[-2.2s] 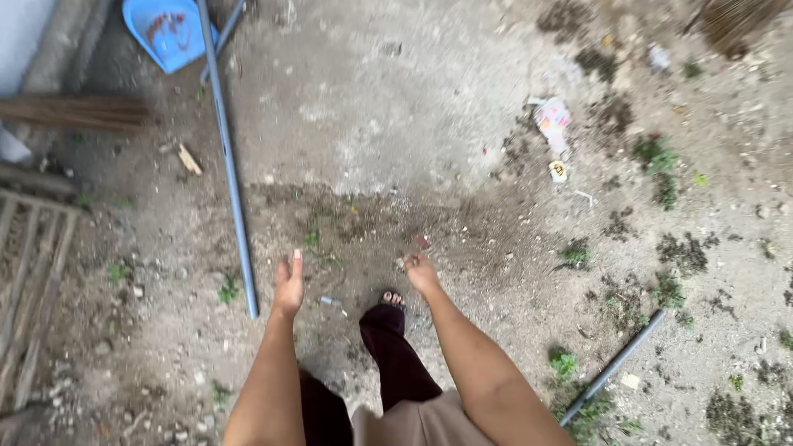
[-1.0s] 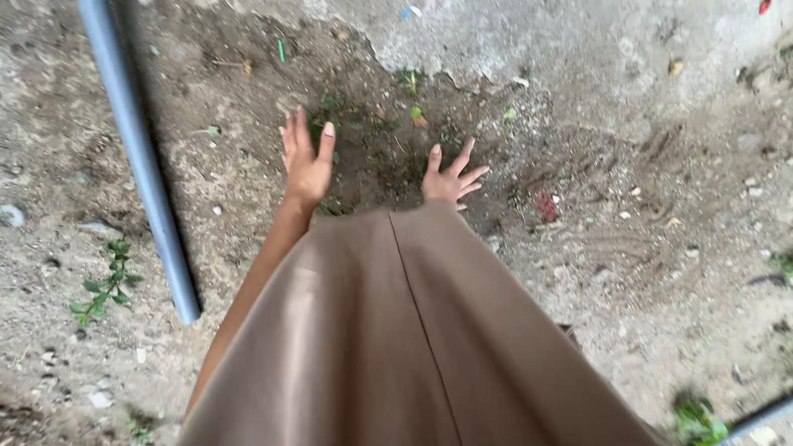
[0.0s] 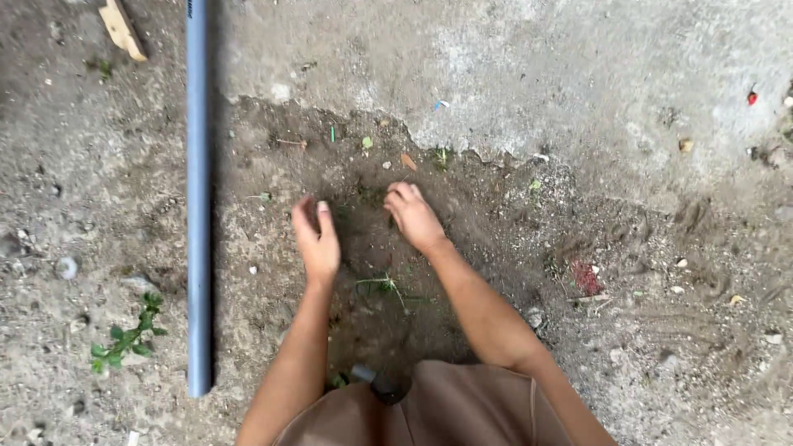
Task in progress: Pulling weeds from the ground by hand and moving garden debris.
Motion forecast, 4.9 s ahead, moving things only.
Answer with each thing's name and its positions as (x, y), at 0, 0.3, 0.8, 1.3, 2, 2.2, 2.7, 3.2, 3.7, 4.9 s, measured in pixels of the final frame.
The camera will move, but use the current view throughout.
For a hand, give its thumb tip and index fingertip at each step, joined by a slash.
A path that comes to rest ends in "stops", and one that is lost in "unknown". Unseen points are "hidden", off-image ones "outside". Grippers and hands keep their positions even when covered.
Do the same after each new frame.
bunch of leafy green weeds: (341, 217) (352, 214) (371, 209) (366, 212) (338, 189) (339, 186) (370, 194) (400, 202) (414, 217) (403, 183)
left hand: (318, 207)/(303, 196) (378, 229)/(380, 191) (363, 222)/(363, 208) (370, 219)/(372, 208) (341, 195)/(342, 195) (345, 190)/(346, 194) (431, 215)/(433, 217) (390, 207)/(383, 198) (404, 227)/(396, 201) (393, 198)/(391, 175)
right hand: (391, 217)/(389, 210) (389, 228)/(402, 193) (435, 215)/(432, 210) (450, 249)/(450, 246) (357, 201)/(373, 176) (371, 193)/(375, 188) (440, 206)/(444, 198) (431, 217)/(425, 202) (425, 236)/(432, 234) (436, 182)/(436, 189)

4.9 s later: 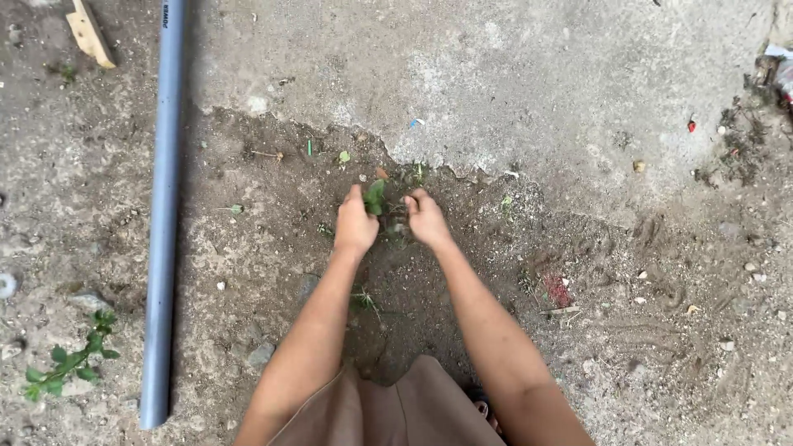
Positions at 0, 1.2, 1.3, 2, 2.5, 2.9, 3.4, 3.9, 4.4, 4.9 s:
bunch of leafy green weeds: (374, 197) (362, 198) (361, 200) (357, 200) (345, 190) (347, 198) (376, 205) (404, 206) (415, 172) (411, 90)
left hand: (364, 211)/(362, 189) (360, 216)/(358, 200) (359, 216)/(354, 203) (359, 213)/(351, 195) (344, 206)/(332, 185) (342, 212)/(335, 188) (369, 215)/(364, 196) (393, 219)/(390, 204) (415, 184)/(412, 183) (416, 101)/(409, 96)
right hand: (406, 197)/(406, 204) (387, 189)/(393, 200) (379, 197)/(390, 194) (393, 220)/(400, 220) (381, 210)/(394, 195) (395, 183)/(405, 179) (430, 196)/(435, 188) (430, 251)/(419, 236) (423, 180)/(423, 168) (419, 104)/(415, 96)

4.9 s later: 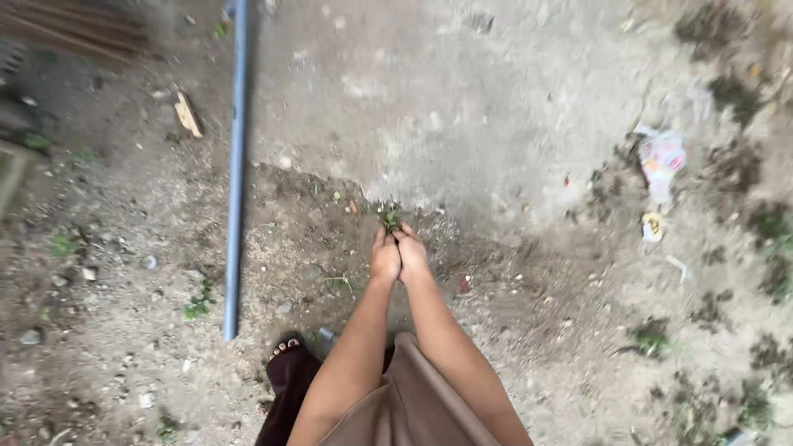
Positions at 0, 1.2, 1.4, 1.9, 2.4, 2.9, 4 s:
bunch of leafy green weeds: (390, 219) hidden hidden outside outside outside outside

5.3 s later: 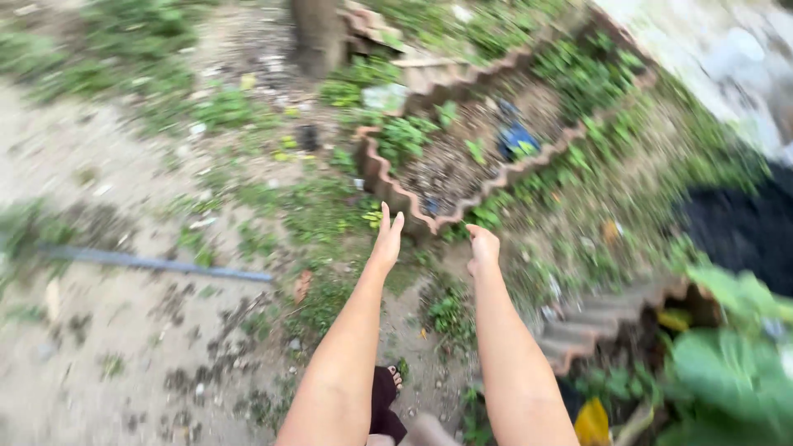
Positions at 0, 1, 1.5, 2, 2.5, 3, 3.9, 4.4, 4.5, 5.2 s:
left hand: (402, 215)/(384, 203) outside outside outside outside outside outside outside outside outside
right hand: (471, 224)/(468, 226) outside outside outside outside outside outside outside outside outside

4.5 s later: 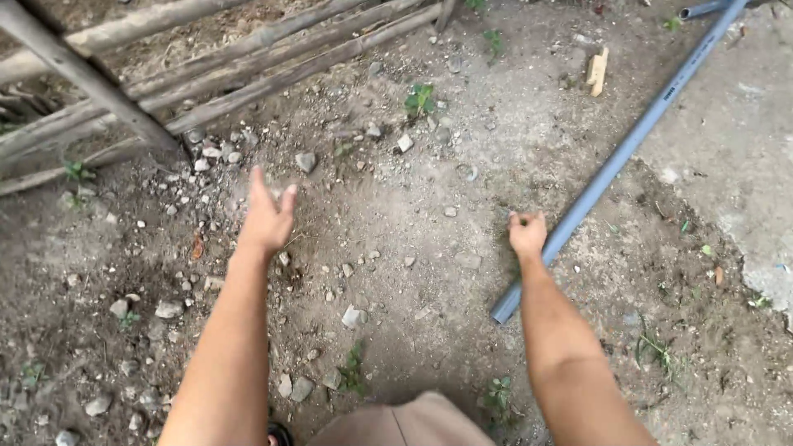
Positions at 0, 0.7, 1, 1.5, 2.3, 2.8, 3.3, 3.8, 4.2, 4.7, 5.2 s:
long weed sprig with small leaves: (513, 254) (517, 275) (464, 273) (383, 338) stops
broad-leaved green weed: (420, 100) (420, 100) (420, 100) (420, 100) (420, 100) (420, 100) (453, 146) (433, 146) (449, 130) (377, 336) (377, 336)
small yellowish-green weed: (346, 150) (346, 150) (346, 150) (346, 150) (371, 204) (347, 307) stops
left hand: (291, 186)/(247, 166) (292, 172)/(247, 153) (348, 172)/(307, 151) (386, 211)/(365, 193) (279, 214)/(250, 191) (269, 248)/(239, 217) (257, 255)/(225, 226) (257, 261)/(225, 232) (255, 262)/(227, 238) (265, 254)/(238, 230) (267, 257)/(237, 232)
right hand: (507, 216)/(514, 222) (530, 219)/(530, 225) (458, 190)/(460, 193) (412, 184)/(426, 183) (384, 199)/(389, 194) (372, 240)/(368, 222) (440, 167)/(436, 161) (436, 156)/(442, 142) (454, 147)/(446, 147) (381, 253)/(372, 222) (423, 189)/(427, 178)

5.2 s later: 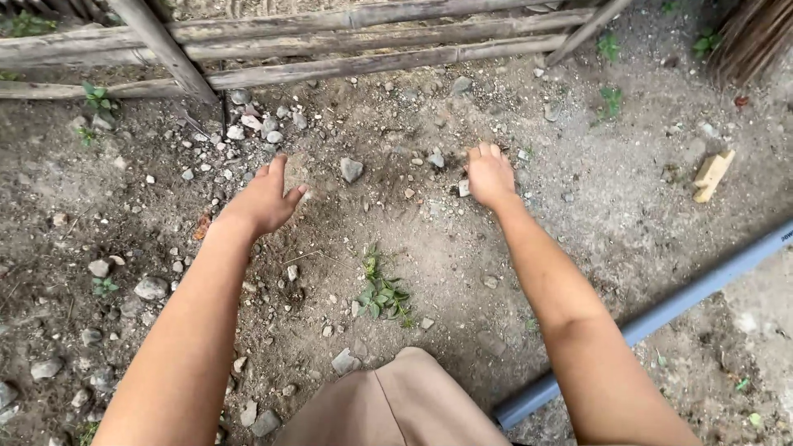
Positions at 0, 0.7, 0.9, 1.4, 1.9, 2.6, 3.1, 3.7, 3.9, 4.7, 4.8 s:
dark green fine-leaved weed tuft: (403, 348) (403, 348) (403, 348) (403, 348) (403, 348) (403, 348) (403, 348) (338, 271) (312, 277) (236, 225) (236, 225)
left hand: (304, 187)/(279, 153) (303, 187)/(277, 152) (300, 187)/(277, 154) (306, 187)/(285, 151) (148, 248)/(157, 223) (89, 274)/(100, 227) (200, 229)/(215, 189) (245, 228)/(264, 194) (184, 244)/(207, 213) (244, 283)/(244, 242) (270, 273)/(269, 240)
right hand: (467, 170)/(474, 160) (466, 167)/(468, 151) (446, 167)/(457, 166) (403, 277)/(416, 273) (304, 303)/(283, 302) (288, 276)/(298, 233) (381, 167)/(394, 171) (352, 280)/(369, 258) (345, 272)/(351, 265) (319, 257)/(343, 220) (322, 317)/(349, 286)

